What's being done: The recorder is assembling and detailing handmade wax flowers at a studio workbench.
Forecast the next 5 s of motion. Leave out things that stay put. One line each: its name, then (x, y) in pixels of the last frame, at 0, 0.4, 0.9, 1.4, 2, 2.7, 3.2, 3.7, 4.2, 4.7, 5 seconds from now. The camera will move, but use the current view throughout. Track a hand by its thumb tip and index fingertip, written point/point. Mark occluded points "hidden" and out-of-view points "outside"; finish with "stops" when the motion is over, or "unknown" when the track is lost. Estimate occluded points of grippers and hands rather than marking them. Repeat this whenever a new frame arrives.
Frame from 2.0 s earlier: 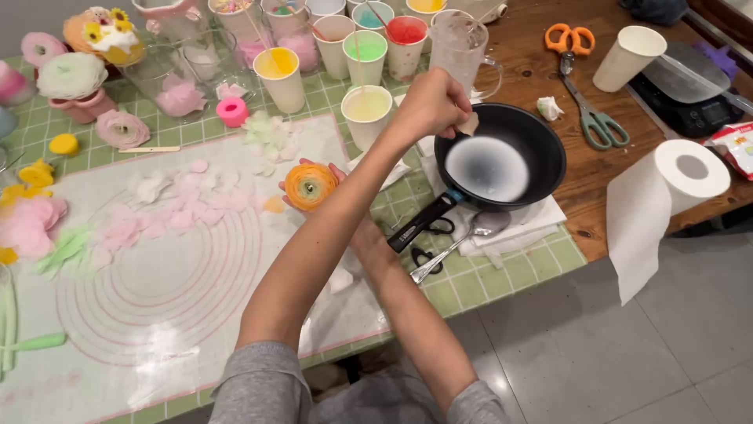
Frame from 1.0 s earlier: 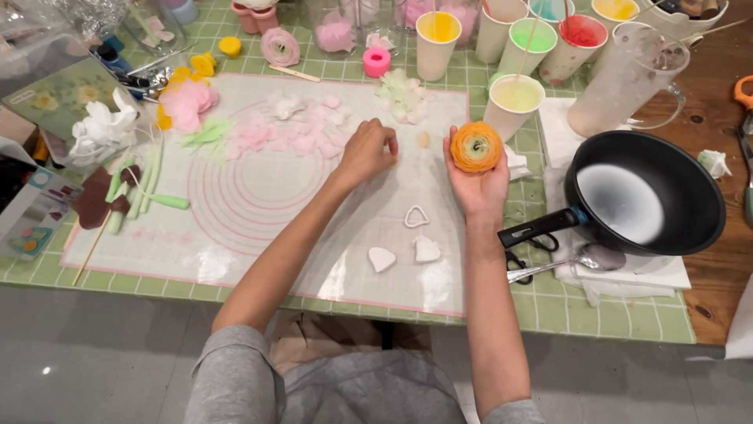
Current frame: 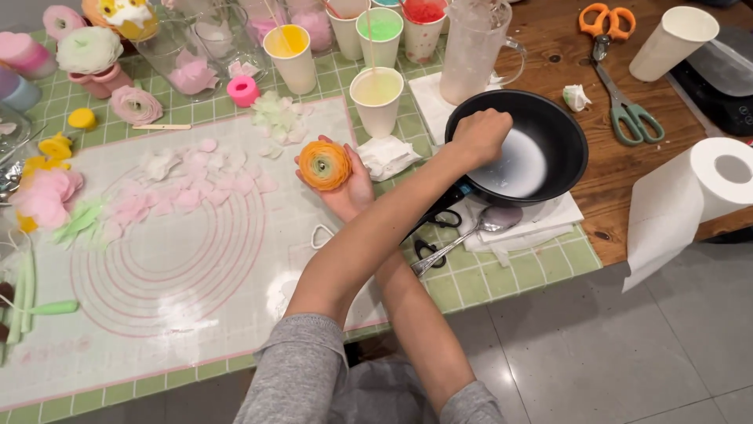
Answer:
orange wax flower: (324, 165) (323, 169) (330, 188) (329, 185) (325, 186) (323, 189) (322, 179) (323, 182) (337, 176) (311, 181) (311, 181)
left hand: (487, 144)/(495, 139) (494, 139)/(497, 135) (489, 154)/(485, 151) (293, 160)/(287, 156) (299, 184)/(305, 176) (296, 171)/(305, 163) (298, 165)/(301, 153) (315, 177)/(307, 167) (295, 173)/(291, 157) (281, 159)/(299, 150) (284, 160)/(305, 155)
right hand: (347, 145)/(320, 138) (345, 150)/(325, 139) (346, 159)/(336, 135) (333, 149)/(320, 122) (326, 160)/(319, 127) (333, 158)/(326, 136) (330, 155)/(346, 119) (331, 162)/(351, 115) (341, 155)/(348, 117) (326, 152)/(297, 153) (323, 155)/(299, 154)

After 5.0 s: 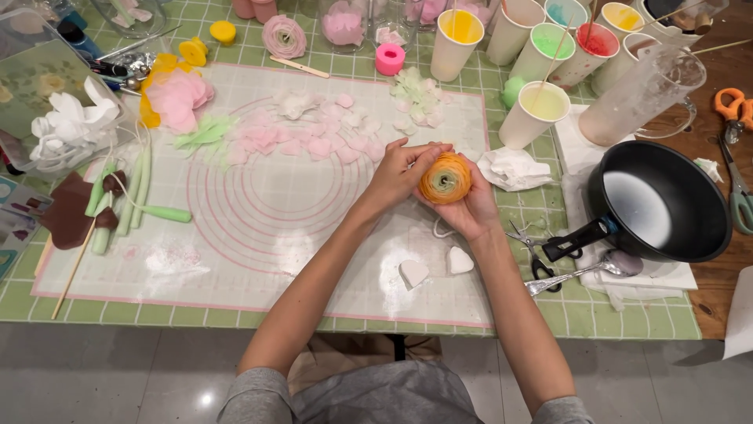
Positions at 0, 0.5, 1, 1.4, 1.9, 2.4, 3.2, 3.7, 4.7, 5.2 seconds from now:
orange wax flower: (445, 178) (444, 179) (442, 177) (436, 163) (470, 150) (459, 153) (461, 174) (458, 172) (447, 181) (441, 188)
left hand: (437, 150)/(450, 151) (424, 136)/(443, 135) (427, 140)/(450, 147) (423, 141)/(439, 137) (421, 138)/(425, 132) (435, 150)/(442, 146) (439, 157)/(446, 152) (439, 157)/(448, 151) (442, 160)/(447, 161) (438, 161)/(439, 167)
right hand: (463, 156)/(437, 147) (474, 152)/(427, 152) (478, 149)/(426, 150) (480, 148)/(423, 144) (514, 146)/(456, 132) (511, 148)/(450, 136) (494, 142)/(440, 136) (493, 143)/(438, 137) (469, 153)/(429, 144) (464, 151)/(422, 160)

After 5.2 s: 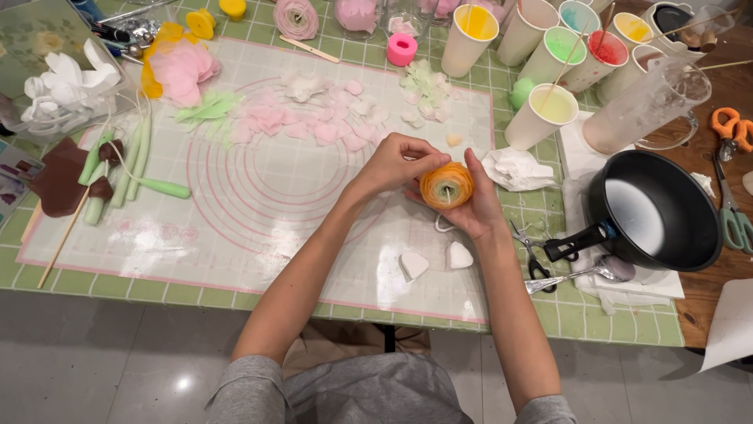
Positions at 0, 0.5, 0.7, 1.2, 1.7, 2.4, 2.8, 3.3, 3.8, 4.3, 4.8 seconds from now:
orange wax flower: (446, 186) (446, 187) (446, 187) (447, 181) (453, 114) (332, 132) (344, 143) (375, 144) (377, 147) (360, 117) (345, 60)
left hand: (445, 158)/(445, 164) (443, 158)/(439, 171) (443, 158)/(440, 170) (444, 154)/(440, 165) (411, 91)/(410, 67) (323, 171)/(342, 76) (337, 188)/(351, 87) (364, 193)/(402, 108) (366, 180)/(402, 123) (356, 159)/(381, 83) (333, 95)/(361, 26)
right hand: (471, 150)/(428, 156) (469, 149)/(425, 159) (472, 148)/(425, 158) (474, 144)/(427, 153) (487, 87)/(441, 85) (370, 79)/(303, 97) (389, 100)/(321, 118) (425, 105)/(356, 114) (431, 102)/(357, 121) (424, 87)/(351, 109) (406, 26)/(334, 56)

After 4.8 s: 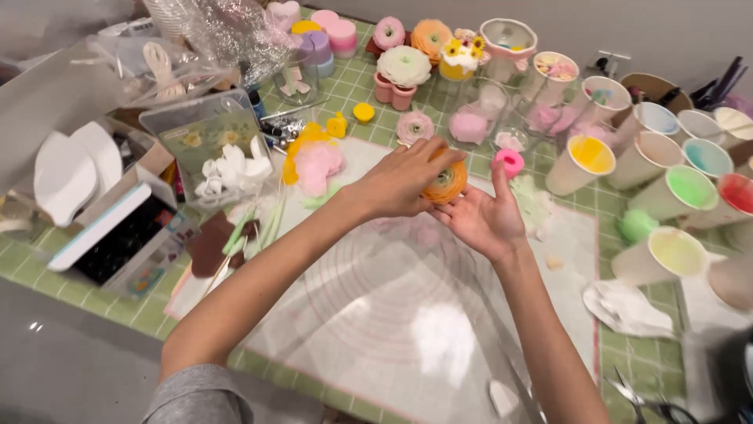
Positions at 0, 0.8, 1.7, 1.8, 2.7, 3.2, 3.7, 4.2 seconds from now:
orange wax flower: (444, 179) (406, 16) (414, 77) (417, 77) (410, 115) (435, 161) (540, 209) (669, 268)
left hand: (427, 204)/(463, 155) (404, 57)/outside (396, 31)/outside (371, 2)/outside (394, 55)/(394, 46) (519, 117)/(524, 109) (675, 213)/(675, 204) (743, 245)/(746, 234)
right hand: (504, 158)/(432, 171) (479, 16)/(408, 40) (462, 53)/(402, 68) (470, 50)/(409, 68) (469, 77)/(405, 106) (529, 144)/(463, 154) (666, 221)/(582, 213) (744, 242)/(650, 230)

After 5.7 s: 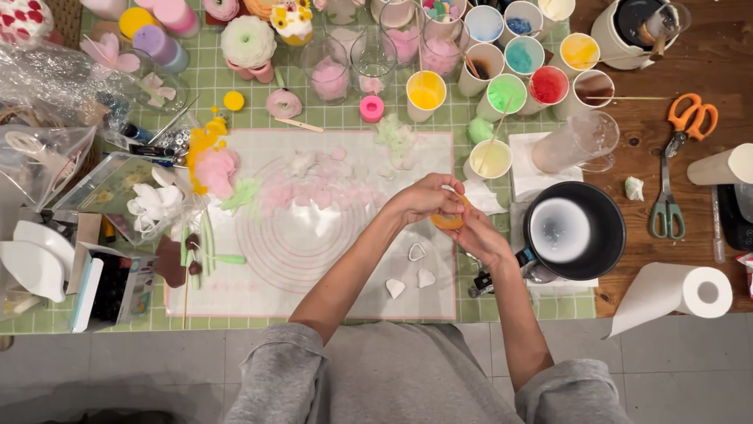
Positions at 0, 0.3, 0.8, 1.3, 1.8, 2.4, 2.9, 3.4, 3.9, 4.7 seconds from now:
orange wax flower: (448, 211) (451, 213) (454, 214) (453, 212) (463, 208) (432, 210) (433, 203) (425, 194) (419, 164) (395, 157)
left hand: (459, 208)/(463, 193) (466, 197)/(470, 184) (469, 205)/(473, 186) (472, 197)/(474, 182) (461, 206)/(464, 190) (503, 218)/(518, 196) (519, 234)/(528, 228) (518, 242)/(535, 227) (392, 159)/(389, 118) (390, 164)/(387, 146)
right hand: (464, 208)/(447, 195) (475, 202)/(451, 194) (478, 197)/(454, 189) (478, 197)/(454, 191) (465, 208)/(458, 194) (465, 195)/(430, 193) (469, 189)/(425, 192) (463, 180)/(420, 178) (476, 149)/(412, 149) (464, 153)/(396, 144)

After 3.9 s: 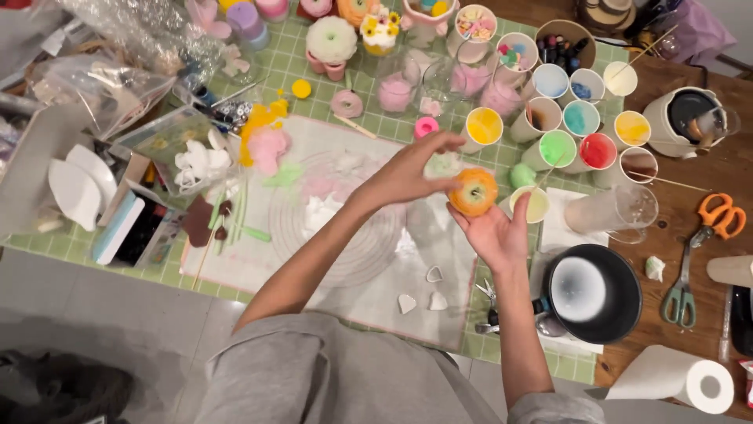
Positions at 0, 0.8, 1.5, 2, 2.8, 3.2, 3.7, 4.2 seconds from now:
orange wax flower: (473, 192) (462, 178) (519, 189) (531, 192) (570, 200) (568, 201) (586, 205) (599, 204)
left hand: (458, 180)/(466, 143) (460, 182)/(462, 166) (515, 192)/(512, 186) (526, 178)/(524, 173) (558, 202)/(559, 196) (556, 194)/(553, 188) (574, 204)/(575, 196) (595, 212)/(596, 200)
right hand: (533, 191)/(469, 178) (527, 190)/(461, 169) (565, 229)/(534, 187) (583, 230)/(549, 190) (595, 242)/(590, 205) (611, 243)/(593, 203) (652, 252)/(605, 199) (649, 252)/(615, 204)

